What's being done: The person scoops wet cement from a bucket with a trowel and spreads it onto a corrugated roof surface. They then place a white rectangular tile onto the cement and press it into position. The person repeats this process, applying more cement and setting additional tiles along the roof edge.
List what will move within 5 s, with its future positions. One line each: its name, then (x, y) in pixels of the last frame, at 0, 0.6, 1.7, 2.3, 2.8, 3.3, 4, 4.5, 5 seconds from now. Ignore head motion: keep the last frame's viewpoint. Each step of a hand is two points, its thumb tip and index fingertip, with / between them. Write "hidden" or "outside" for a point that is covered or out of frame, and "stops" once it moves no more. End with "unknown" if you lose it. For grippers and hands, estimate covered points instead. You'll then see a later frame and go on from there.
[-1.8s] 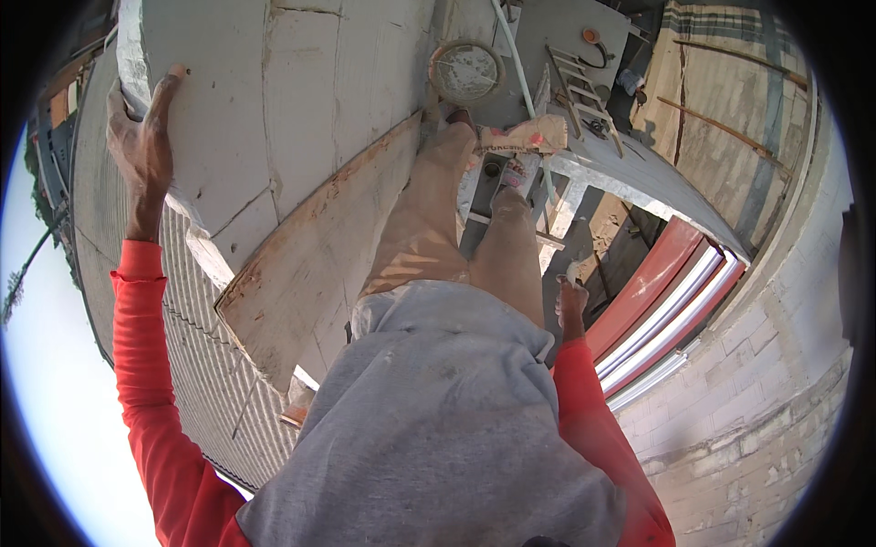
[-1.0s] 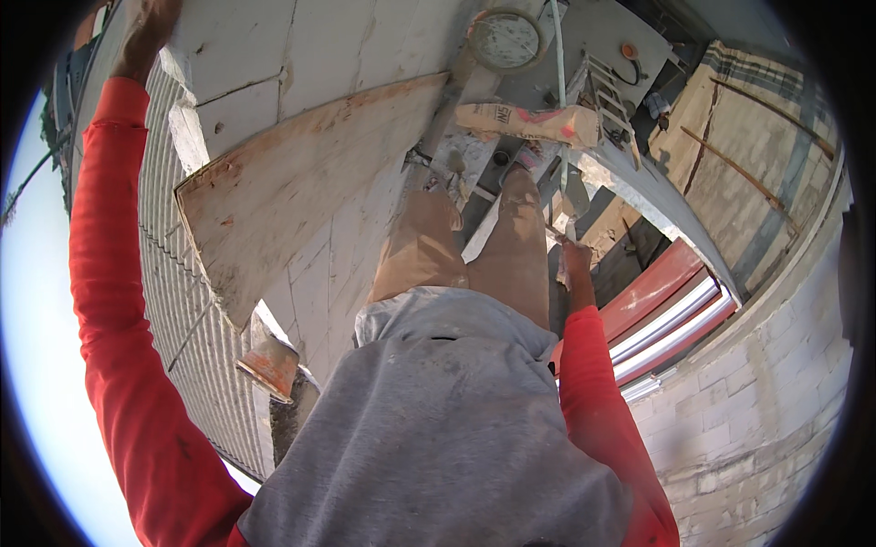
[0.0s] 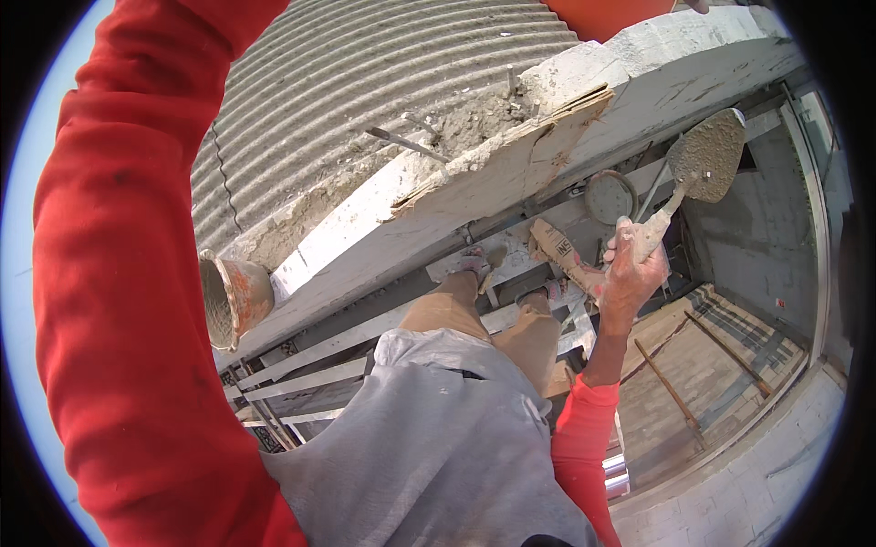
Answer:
cement-stained orange bucket: (233, 298) (233, 298) (272, 157) (302, 88) (315, 40) (309, 2) outside outside (322, 92)
metal trowel with wooden handle: (695, 170) (639, 19) outside (386, 33) (298, 26) (324, 7) outside (375, 34) (416, 59)
left hand: outside (203, 353)/(216, 365) (226, 178)/(224, 176) (252, 99)/(245, 112) (265, 50)/(257, 60) (247, 21)/(230, 43) (274, 4)/(251, 26) (284, 14)/(254, 37) (289, 109)/(286, 122)
right hand: (623, 224)/(621, 230) (611, 28)/(634, 21) (573, 34)/(591, 42) (448, 26)/(446, 8) (366, 17)/(370, 16) outside outside (402, 22)/(440, 28) (460, 30)/(491, 42)

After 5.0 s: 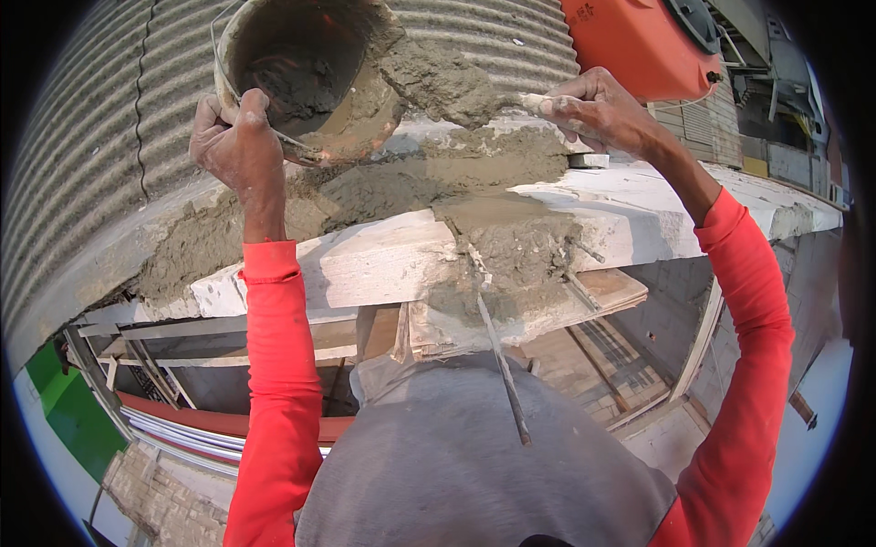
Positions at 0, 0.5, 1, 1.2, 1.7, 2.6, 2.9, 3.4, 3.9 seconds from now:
cement-stained orange bucket: (309, 75) (263, 135) (315, 77) (349, 53) (345, 17) (367, 0) (313, 56) (288, 111) (398, 34)
metal trowel with wooden handle: (463, 93) (567, 145) (437, 31) (380, 11) outside (356, 68) (491, 74) (625, 118) (390, 65)
left hand: (256, 95)/(247, 119) (212, 175)/(211, 194) (247, 108)/(225, 152) (249, 60)/(207, 114) (238, 26)/(187, 92) (240, 11)/(178, 82) (238, 85)/(221, 118) (225, 145)/(218, 162) (270, 25)/(211, 82)
right hand: (548, 104)/(561, 127) (598, 148)/(608, 144) (543, 81)/(550, 55) (471, 79)/(470, 48) (574, 59)/(592, 67) (426, 85)/(499, 156) (593, 117)/(606, 155) (670, 162)/(675, 150) (538, 145)/(537, 123)

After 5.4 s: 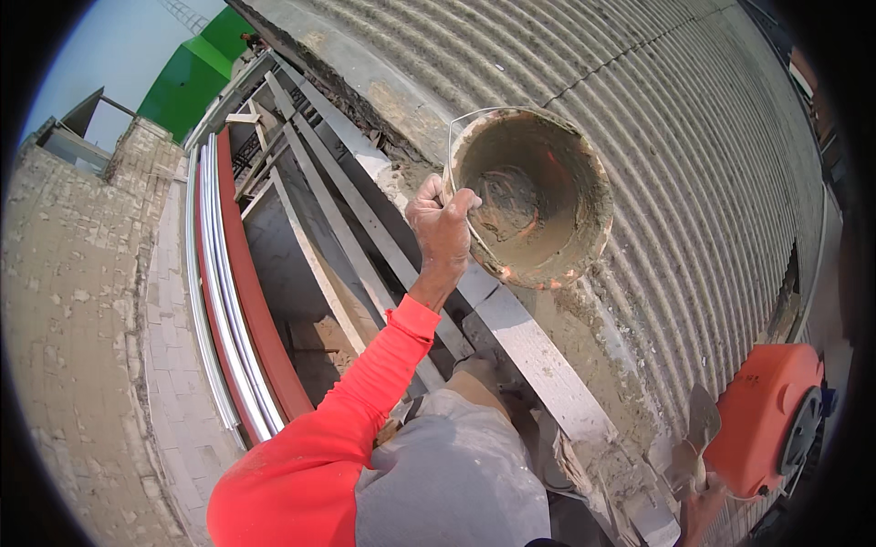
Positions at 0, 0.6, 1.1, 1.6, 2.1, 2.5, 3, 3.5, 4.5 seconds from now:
cement-stained orange bucket: (528, 197) (338, 236) (369, 297) (384, 322) (350, 360) (357, 361) hidden hidden hidden
metal trowel with wooden handle: (701, 431) (707, 401) (747, 432) (744, 462) (750, 449) (747, 445) (738, 465) (708, 493) hidden
left hand: (466, 197)/(454, 203) (303, 257)/(298, 264) (343, 292)/(340, 297) (363, 327)/(361, 333) (339, 369)/(337, 376) (380, 387)/(381, 394) (435, 412)/(438, 419) (417, 390)/(415, 393) (575, 381)/(590, 365)
right hand: (693, 475)/(701, 475) (695, 430)/(706, 435) (695, 456)/(706, 464) (704, 498)/(714, 505) (711, 497)/(720, 507) (712, 492)/(720, 501) (701, 502)/(707, 515) (693, 497)/(698, 509) (690, 506)/(698, 507)

